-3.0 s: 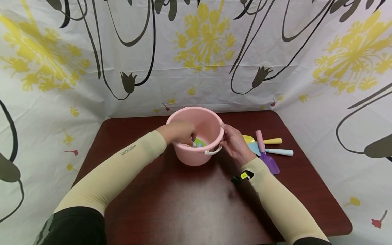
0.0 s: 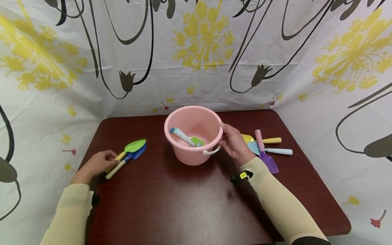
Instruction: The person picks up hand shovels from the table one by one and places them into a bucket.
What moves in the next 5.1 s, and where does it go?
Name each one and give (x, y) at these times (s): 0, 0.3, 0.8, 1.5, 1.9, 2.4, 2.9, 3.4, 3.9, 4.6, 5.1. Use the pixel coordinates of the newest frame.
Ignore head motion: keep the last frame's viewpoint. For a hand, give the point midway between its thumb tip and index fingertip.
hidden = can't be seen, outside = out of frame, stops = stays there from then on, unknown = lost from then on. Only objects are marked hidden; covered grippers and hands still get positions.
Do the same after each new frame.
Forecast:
green shovel with yellow handle: (126, 152) (126, 151) (125, 150) (124, 145) (124, 143) (125, 142) (126, 140) (127, 135) (128, 131) (133, 121) (146, 117)
left hand: (122, 161) (123, 160) (122, 157) (120, 149) (121, 148) (121, 147) (123, 144) (122, 140) (122, 136) (127, 127) (141, 122)

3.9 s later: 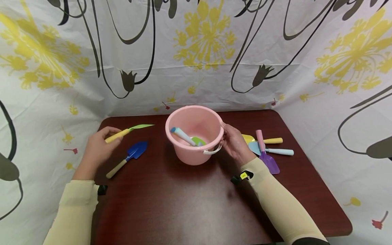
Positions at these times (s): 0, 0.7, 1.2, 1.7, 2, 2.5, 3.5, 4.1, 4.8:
green shovel with yellow handle: (130, 130) (134, 121) (148, 117) (165, 117) (172, 119) (183, 123) (188, 127) (193, 130) (195, 133)
left hand: (124, 135) (128, 126) (142, 122) (159, 121) (166, 123) (177, 124) (188, 124) (194, 124) (197, 124)

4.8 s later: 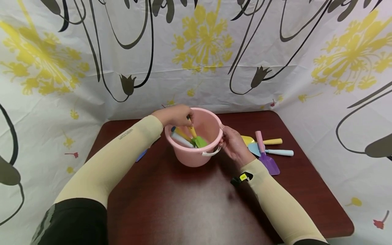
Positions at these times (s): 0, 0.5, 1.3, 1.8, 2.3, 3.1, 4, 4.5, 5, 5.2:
blue shovel with wooden handle: (141, 156) (141, 156) (141, 156) (141, 156) (141, 156) (141, 156) (127, 161) stops
left hand: (196, 126) (195, 123) (194, 120) (176, 115) (152, 127) (128, 158) (124, 170) stops

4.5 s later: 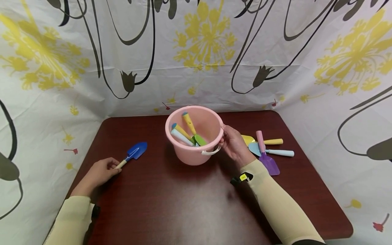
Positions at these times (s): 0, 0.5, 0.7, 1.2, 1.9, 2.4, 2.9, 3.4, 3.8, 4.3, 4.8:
blue shovel with wooden handle: (127, 160) (128, 160) (127, 159) (128, 158) (128, 156) (130, 153) (131, 151) (136, 146) (142, 143) (142, 138) (139, 127)
left hand: (123, 169) (123, 168) (123, 168) (123, 165) (123, 161) (122, 156) (124, 154) (125, 150) (125, 146) (120, 140) (117, 129)

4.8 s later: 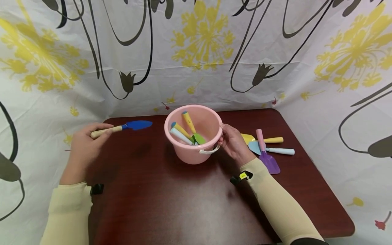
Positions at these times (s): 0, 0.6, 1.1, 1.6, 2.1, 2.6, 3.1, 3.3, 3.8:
blue shovel with wooden handle: (122, 127) (134, 117) (161, 116) (183, 119) (192, 125) (196, 129) (197, 132) (197, 133) (196, 136)
left hand: (115, 129) (128, 118) (156, 115) (181, 118) (192, 123) (199, 126) (199, 129) (199, 132) (196, 134)

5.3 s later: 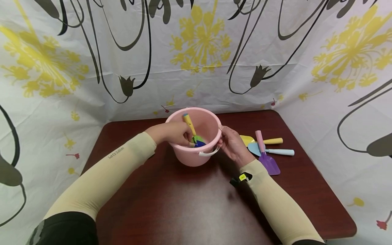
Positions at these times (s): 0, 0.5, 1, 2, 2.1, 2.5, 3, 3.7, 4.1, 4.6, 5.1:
left hand: (194, 145) (188, 120) (168, 117) (171, 118) stops
right hand: (222, 128) (223, 128) (222, 128) (222, 129) (222, 129) (221, 129) (229, 127) (264, 125) (263, 131) (260, 137) (260, 137)

